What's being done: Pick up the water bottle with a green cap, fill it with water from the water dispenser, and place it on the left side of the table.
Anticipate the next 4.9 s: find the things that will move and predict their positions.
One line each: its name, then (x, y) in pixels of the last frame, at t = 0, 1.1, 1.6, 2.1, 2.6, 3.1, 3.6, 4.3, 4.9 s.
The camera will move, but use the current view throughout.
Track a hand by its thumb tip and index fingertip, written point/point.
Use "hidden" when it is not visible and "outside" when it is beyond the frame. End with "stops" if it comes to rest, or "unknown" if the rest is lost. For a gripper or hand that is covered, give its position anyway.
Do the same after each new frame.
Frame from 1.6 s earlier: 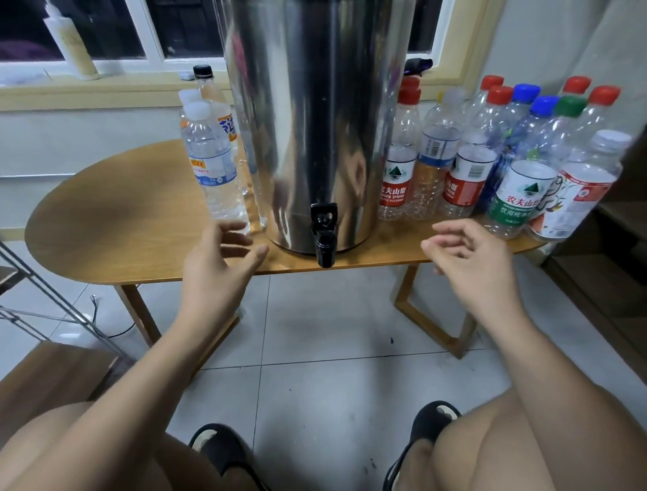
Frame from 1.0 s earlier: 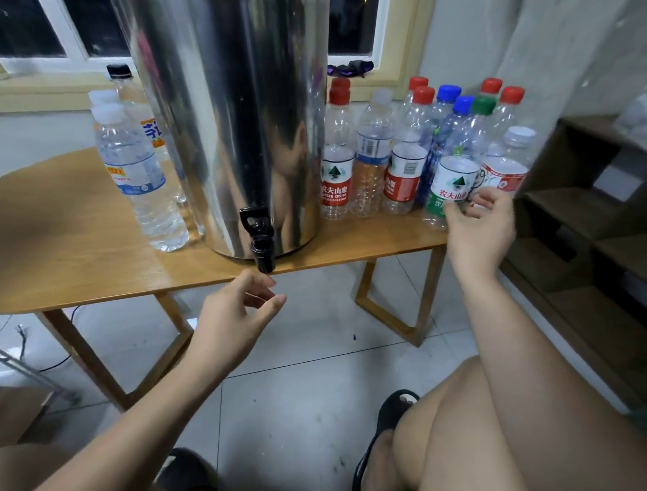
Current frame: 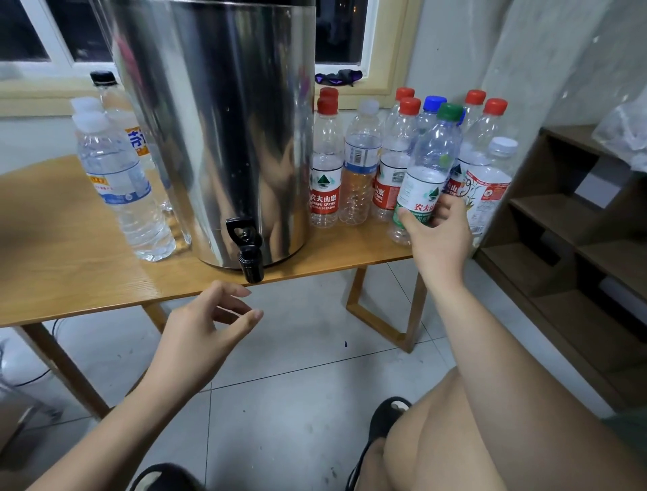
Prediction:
clear bottle with green and white label: (425, 182) (228, 351) (264, 385) (267, 380) (273, 367) (277, 362) (275, 347) (273, 344) (270, 349)
green bottle cap: (450, 112) (182, 277) (241, 315) (233, 322) (231, 323) (202, 295) (181, 282) hidden hidden
black dispenser tap lever: (243, 231) (243, 231) (243, 231) (243, 231) (243, 231) (243, 231) (243, 231) (244, 230) (245, 253)
left hand: (259, 311)/(247, 298) (206, 281)/(209, 256) (266, 322)/(267, 296) (250, 324)/(254, 306) (252, 338)/(257, 299) (225, 303)/(207, 290) (201, 287)/(187, 271) (245, 249)/(244, 217) (244, 258)/(241, 248)
right hand: (401, 210)/(431, 200) (241, 401)/(256, 351) (247, 375)/(262, 324) (242, 379)/(264, 329) (248, 376)/(267, 326) (252, 364)/(273, 319) (254, 341)/(278, 301) (253, 340)/(276, 299) (252, 344)/(274, 308)

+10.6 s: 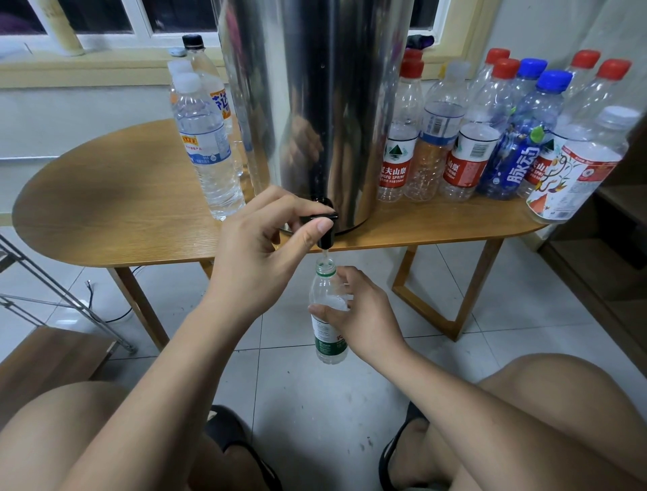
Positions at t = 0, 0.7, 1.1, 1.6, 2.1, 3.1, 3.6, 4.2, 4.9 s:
black dispenser tap lever: (323, 215) (323, 215) (323, 215) (324, 215) (324, 214) (325, 205) (324, 194) (323, 194) (323, 201)
left hand: (322, 222)/(324, 216) (321, 221)/(323, 215) (321, 222)/(323, 215) (321, 222)/(323, 215) (319, 220)/(322, 212) (318, 207)/(321, 205) (317, 188)/(320, 188) (326, 210)/(326, 181) (319, 209)/(320, 193)

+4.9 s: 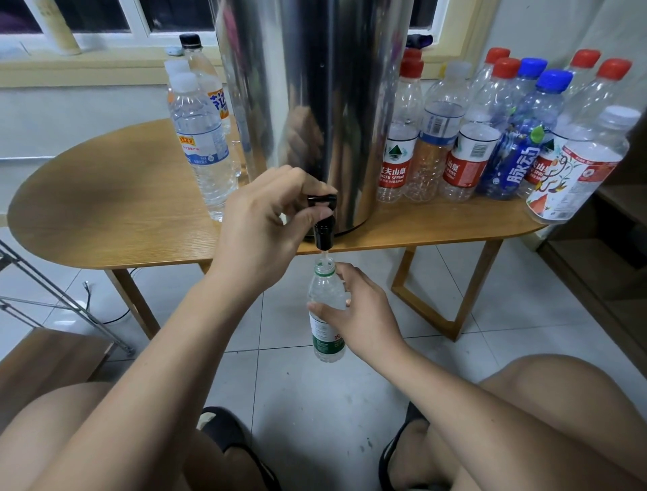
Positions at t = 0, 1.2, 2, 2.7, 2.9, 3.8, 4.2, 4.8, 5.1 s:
clear bottle with green and white label: (326, 311) (318, 318) (312, 328) (303, 324) (297, 322) (309, 322) (314, 324) (317, 326) (322, 315)
green bottle cap: hidden (262, 242) (308, 278) (297, 268) (295, 272) (290, 273) (296, 282) (300, 276) (313, 264)
left hand: (319, 210)/(319, 193) (268, 248)/(265, 237) (317, 290)/(314, 275) (306, 283)/(309, 263) (306, 289)/(307, 268) (312, 289)/(296, 269) (296, 293)/(316, 260) (307, 282)/(306, 271) (293, 271)/(294, 245)
right hand: (312, 299)/(327, 267) (305, 309)/(321, 278) (294, 321)/(307, 285) (288, 321)/(306, 278) (275, 345)/(296, 284) (288, 338)/(305, 282) (293, 339)/(310, 280) (295, 339)/(311, 284) (299, 327)/(321, 274)

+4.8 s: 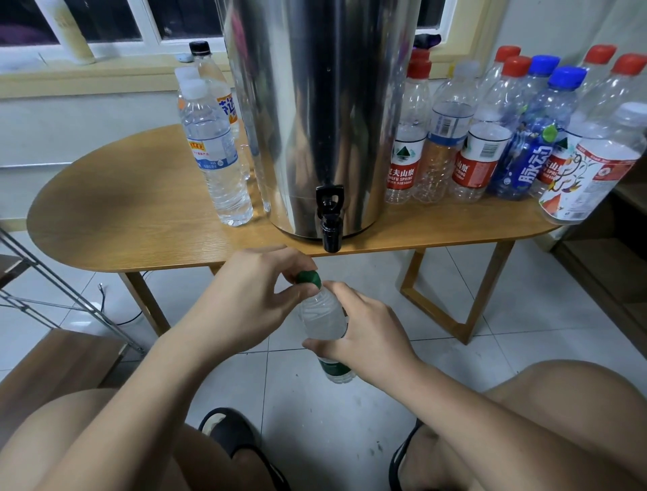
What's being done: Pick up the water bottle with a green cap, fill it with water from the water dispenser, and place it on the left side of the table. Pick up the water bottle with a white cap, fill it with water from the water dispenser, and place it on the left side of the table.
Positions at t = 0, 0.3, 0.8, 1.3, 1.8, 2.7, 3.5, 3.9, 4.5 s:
clear bottle with green and white label: (326, 329) (330, 318) (337, 307) (277, 249) (236, 178) (229, 150) stops
green bottle cap: (308, 279) (320, 267) (339, 257) (263, 179) (212, 101) (207, 79) stops
left hand: (315, 285)/(314, 274) (301, 275)/(302, 248) (345, 344)/(332, 297) (298, 280)/(275, 240) (262, 220)/(227, 180) (248, 196)/(211, 167) (344, 287)/(326, 271) (381, 283)/(363, 271) (394, 292)/(377, 277)
right hand: (303, 342)/(320, 287) (307, 330)/(329, 277) (316, 322)/(336, 267) (315, 316)/(330, 268) (312, 336)/(311, 298) (319, 328)/(316, 301) (436, 234)/(441, 227) (587, 181)/(627, 183) (553, 187)/(605, 178)

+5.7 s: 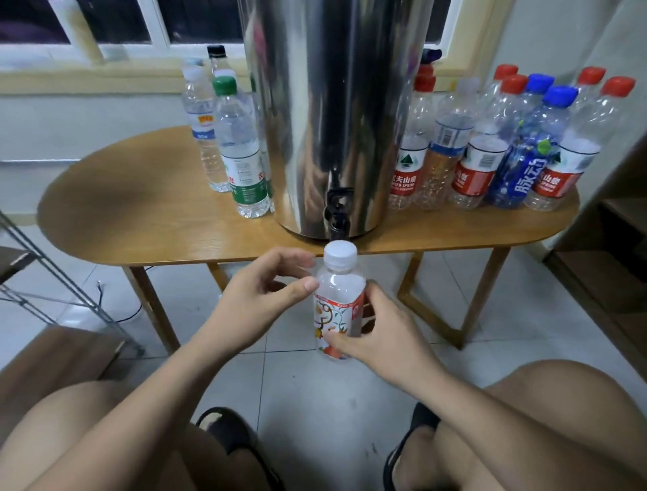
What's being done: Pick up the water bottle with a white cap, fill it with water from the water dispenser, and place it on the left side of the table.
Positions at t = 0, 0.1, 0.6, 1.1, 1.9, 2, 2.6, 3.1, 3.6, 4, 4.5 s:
bottle with red and white cartoon label: (339, 306) (330, 319) (333, 332) (337, 336) (332, 341) (329, 341) (337, 327) (341, 316) (345, 307) stops
white bottle cap: (341, 254) (324, 267) (318, 284) (314, 292) (318, 289) (315, 292) (309, 272) (268, 241) hidden hidden hidden
black dispenser tap lever: (340, 199) (340, 199) (340, 199) (340, 199) (340, 199) (340, 199) (340, 199) (340, 199) (340, 199) (339, 200) (338, 223)
left hand: (314, 279)/(310, 259) (317, 278)/(313, 254) (315, 292)/(330, 269) (321, 300)/(318, 288) (314, 298)/(328, 275) (316, 298)/(326, 272) (329, 273)/(302, 274) (286, 249)/(267, 235) (323, 213)/(310, 174) (342, 211)/(339, 189) (335, 220)/(328, 222)
right hand: (326, 335)/(346, 296) (321, 347)/(339, 309) (320, 343)/(333, 299) (322, 345)/(333, 299) (318, 350)/(331, 303) (318, 346)/(330, 298) (321, 336)/(338, 291) (329, 321)/(350, 282) (332, 312)/(353, 273) stops

